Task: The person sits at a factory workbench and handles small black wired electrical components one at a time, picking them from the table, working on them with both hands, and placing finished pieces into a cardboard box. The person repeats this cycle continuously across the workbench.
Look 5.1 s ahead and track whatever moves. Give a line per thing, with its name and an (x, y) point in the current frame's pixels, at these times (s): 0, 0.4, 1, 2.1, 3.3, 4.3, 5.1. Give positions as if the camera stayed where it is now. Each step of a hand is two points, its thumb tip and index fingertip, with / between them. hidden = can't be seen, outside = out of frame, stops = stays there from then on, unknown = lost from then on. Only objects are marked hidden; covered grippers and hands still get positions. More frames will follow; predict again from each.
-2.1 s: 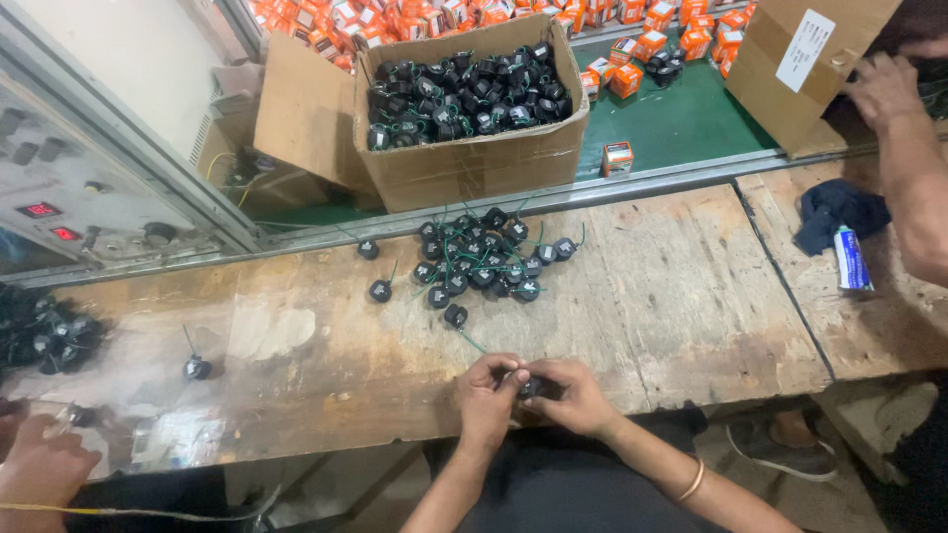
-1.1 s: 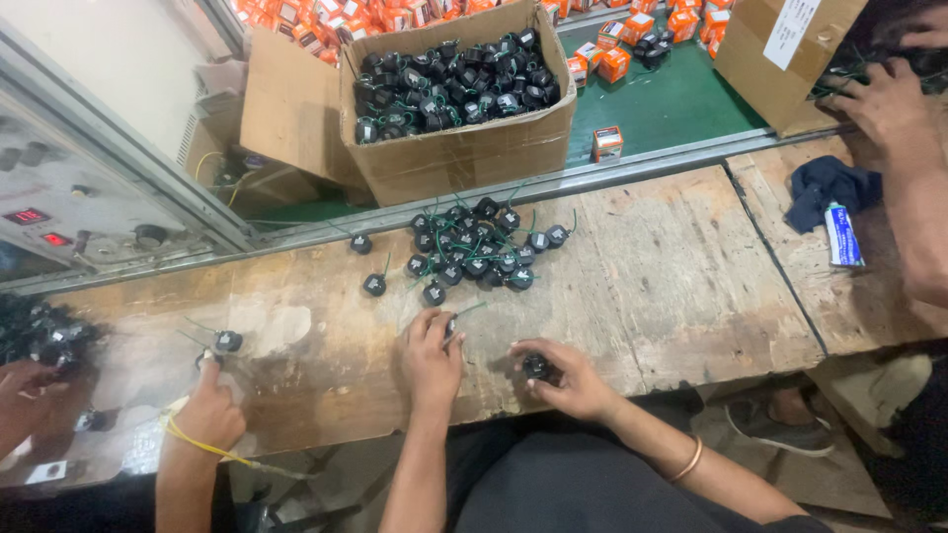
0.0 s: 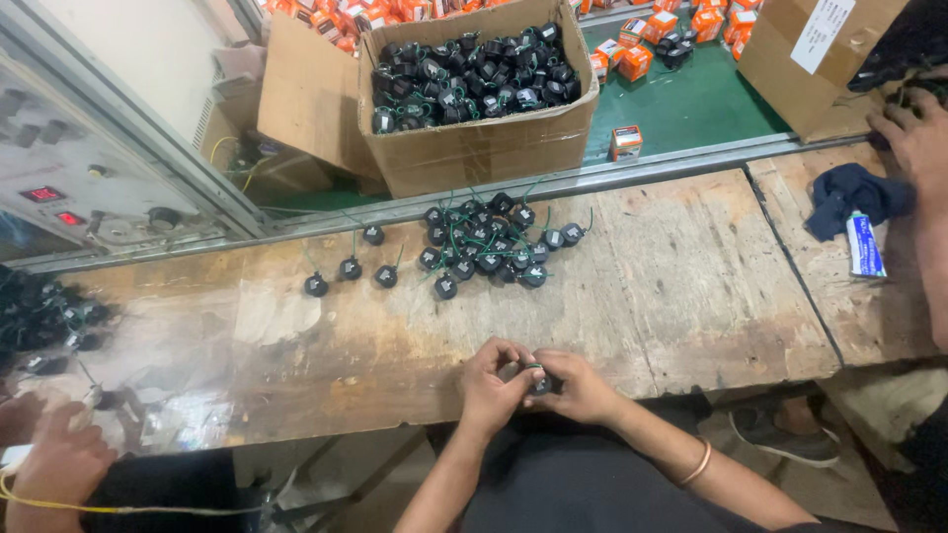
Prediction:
black component with green wire: (538, 382) (546, 379) (550, 362) (552, 344) hidden hidden hidden
black component with green wire: (446, 287) (446, 287) (444, 286) (547, 368) (561, 380) stops
left hand: (539, 371)/(519, 362) (540, 376)/(536, 373) (459, 297)/(436, 277) (538, 375)/(527, 365) (446, 355)/(362, 338) (444, 343)/(397, 317) (449, 342)/(413, 317)
right hand: (526, 403)/(530, 376) (530, 401)/(534, 379) (539, 384)/(530, 345) (532, 384)/(531, 360) (528, 397)/(542, 380) stops

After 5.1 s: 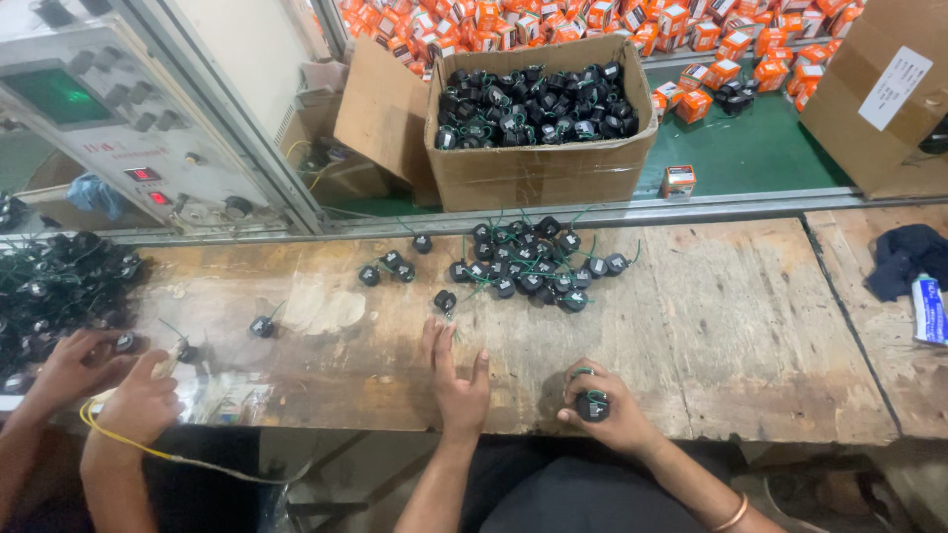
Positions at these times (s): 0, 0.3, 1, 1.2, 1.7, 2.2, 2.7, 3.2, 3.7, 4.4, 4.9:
black component with green wire: (592, 404) (589, 406) (592, 403) (592, 401) (590, 401) (589, 399) (591, 402) (592, 406) (607, 388) (602, 396) (580, 415)
black component with green wire: hidden hidden hidden hidden hidden hidden hidden hidden (466, 337) (582, 386) (557, 402)
left hand: (486, 353)/(455, 323) (510, 270)/(422, 225) (410, 321)/(308, 315) (376, 428)/(286, 488) (452, 241)/(405, 213) (483, 251)/(454, 242) (416, 242)/(383, 233) (518, 321)/(498, 284) (485, 335)/(480, 314) (579, 371)/(585, 359) (561, 398)/(541, 385)
right hand: (557, 418)/(571, 402) (556, 416)/(569, 403) (557, 415)/(570, 402) (558, 415)/(572, 402) (558, 414)/(572, 400) (556, 411)/(570, 398) (556, 412)/(571, 401) (555, 416)/(570, 406) (572, 395)/(568, 377) (561, 403)/(566, 376) (553, 421)/(552, 391)

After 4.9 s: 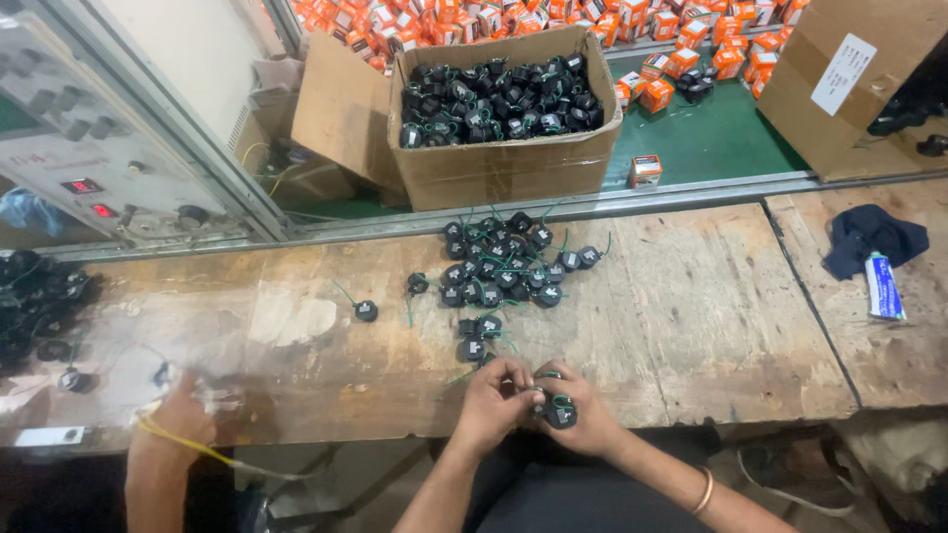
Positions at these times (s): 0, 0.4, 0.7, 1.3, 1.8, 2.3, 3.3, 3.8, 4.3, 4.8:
black component with green wire: (560, 412) (564, 368) (555, 109) hidden hidden hidden hidden hidden hidden hidden
black component with green wire: (536, 400) (537, 363) (533, 127) hidden hidden hidden hidden hidden hidden hidden
black component with green wire: (471, 349) (471, 349) (471, 349) (471, 349) (488, 349) (466, 362) (466, 369) (573, 414) (540, 402) (547, 403)
left hand: (540, 396)/(520, 384) (496, 387)/(480, 373) (464, 362)/(442, 342) (476, 388)/(466, 373) (490, 379)/(501, 359) (483, 362)/(477, 348) (483, 365)/(480, 356) (563, 404)/(566, 395) (547, 412)/(534, 396) (469, 335)/(452, 317)
right hand: (533, 419)/(530, 390) (534, 385)/(528, 354) (536, 120)/(575, 81) (547, 407)/(538, 390) (553, 394)/(545, 364) (554, 393)/(544, 361) (526, 455)/(528, 441) (550, 435)/(541, 374) (528, 424)/(526, 400) (540, 416)/(526, 384)

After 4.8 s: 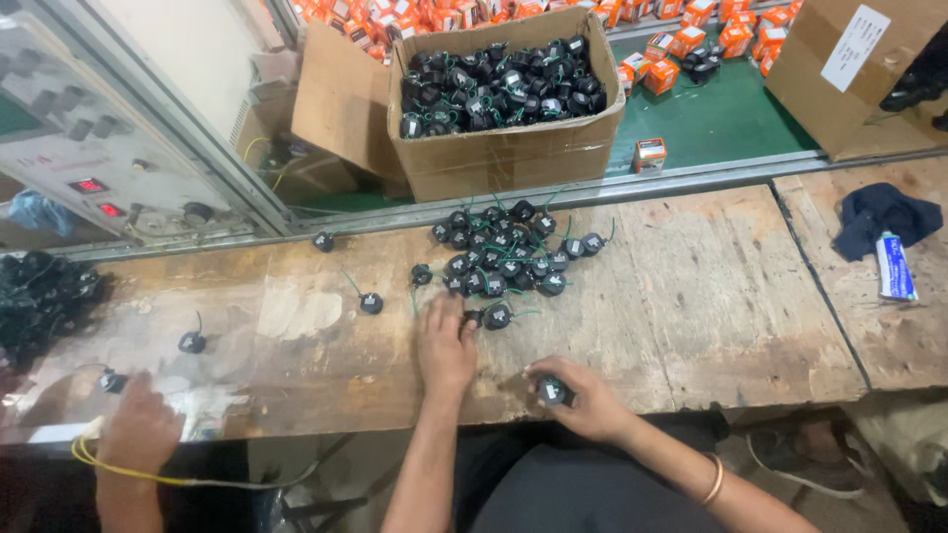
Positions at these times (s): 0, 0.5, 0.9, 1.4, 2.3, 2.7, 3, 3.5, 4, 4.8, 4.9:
black component with green wire: (471, 318) (463, 343) (553, 377) (538, 384) (554, 378) stops
left hand: (474, 325)/(457, 307) (478, 336)/(469, 323) (541, 359)/(547, 352) (543, 376)/(523, 369) (244, 406)/(133, 497) (333, 368)/(241, 421) (406, 358)/(323, 361) (177, 405)/(199, 366) (151, 412)/(160, 415) stops
right hand: (546, 403)/(531, 373) (538, 396)/(528, 371) (536, 397)/(530, 344) (535, 400)/(529, 381) (544, 389)/(527, 367) (543, 385)/(530, 375) stops

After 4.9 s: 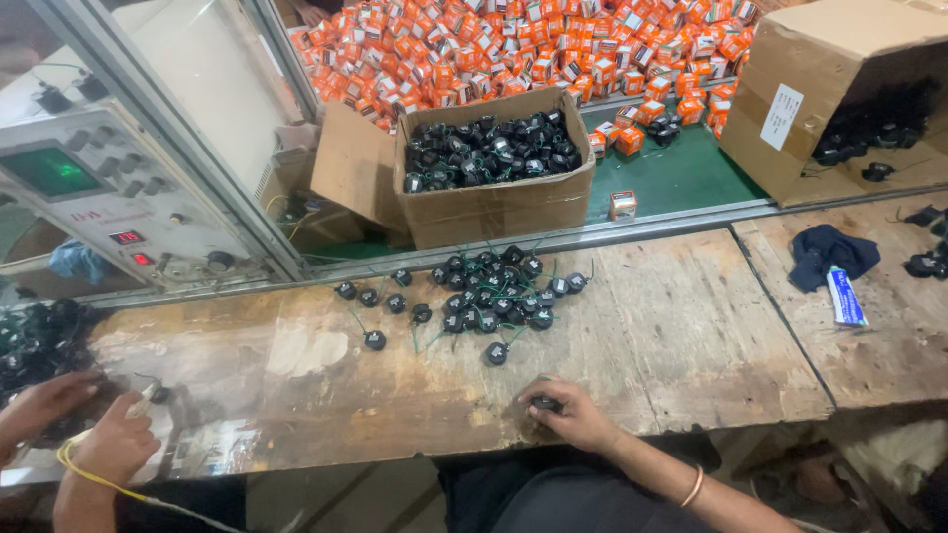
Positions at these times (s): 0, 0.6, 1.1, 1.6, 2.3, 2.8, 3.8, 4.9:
black component with green wire: hidden hidden hidden hidden (463, 368) (541, 400) (559, 411) (566, 419)
black component with green wire: hidden hidden hidden hidden (450, 353) (450, 353) (447, 360) (545, 419)
left hand: (172, 432)/(179, 435) (250, 426)/(255, 428) (385, 318)/(330, 292) (458, 288)/(434, 273) (447, 373)/(447, 359) (532, 380)/(538, 370) (451, 363)/(446, 347) (541, 415)/(516, 407)
right hand: (528, 409)/(519, 400) (529, 408)/(520, 400) (526, 416)/(518, 411) (528, 412)/(518, 404) (530, 413)/(521, 406) (529, 416)/(521, 390) (529, 427)/(537, 410) (532, 444)/(527, 421)

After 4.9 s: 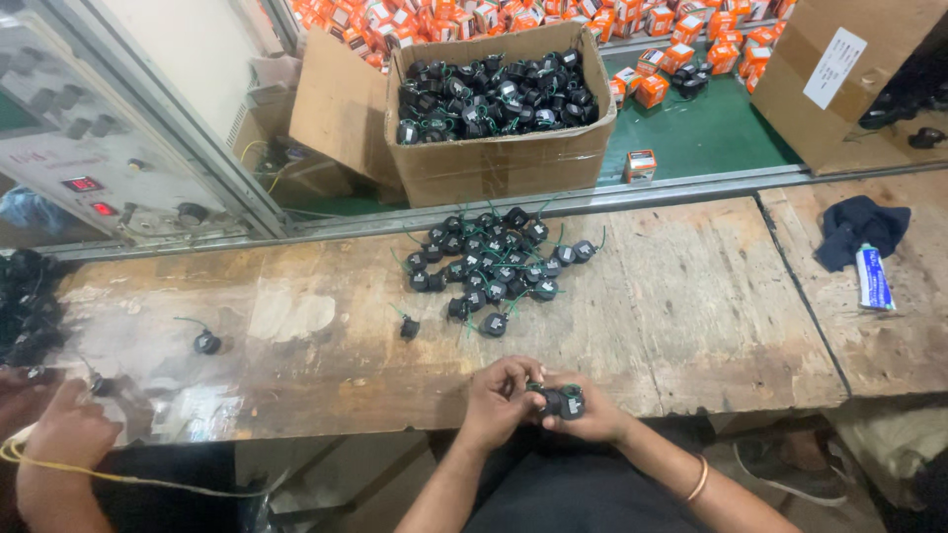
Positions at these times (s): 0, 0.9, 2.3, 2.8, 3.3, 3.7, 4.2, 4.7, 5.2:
black component with green wire: (569, 403) (596, 341) hidden hidden hidden hidden hidden hidden hidden
black component with green wire: (547, 401) (575, 326) hidden hidden hidden hidden hidden hidden hidden
black component with green wire: (409, 327) (409, 327) (383, 346) (376, 362) (404, 347) (532, 374) (534, 389) (530, 399) (545, 378)
black component with green wire: (458, 308) (458, 308) (458, 308) (458, 308) (458, 308) (458, 308) (458, 308) (483, 313) (429, 349)
left hand: (543, 398)/(517, 389) (414, 337)/(389, 318) (409, 331)/(408, 316) (410, 335)/(409, 323) (428, 347)/(430, 341) (533, 363)/(538, 354) (528, 377)/(521, 368) (478, 332)/(475, 316) (437, 354)/(430, 341)
right hand: (532, 428)/(527, 402) (562, 344)/(564, 315) unknown

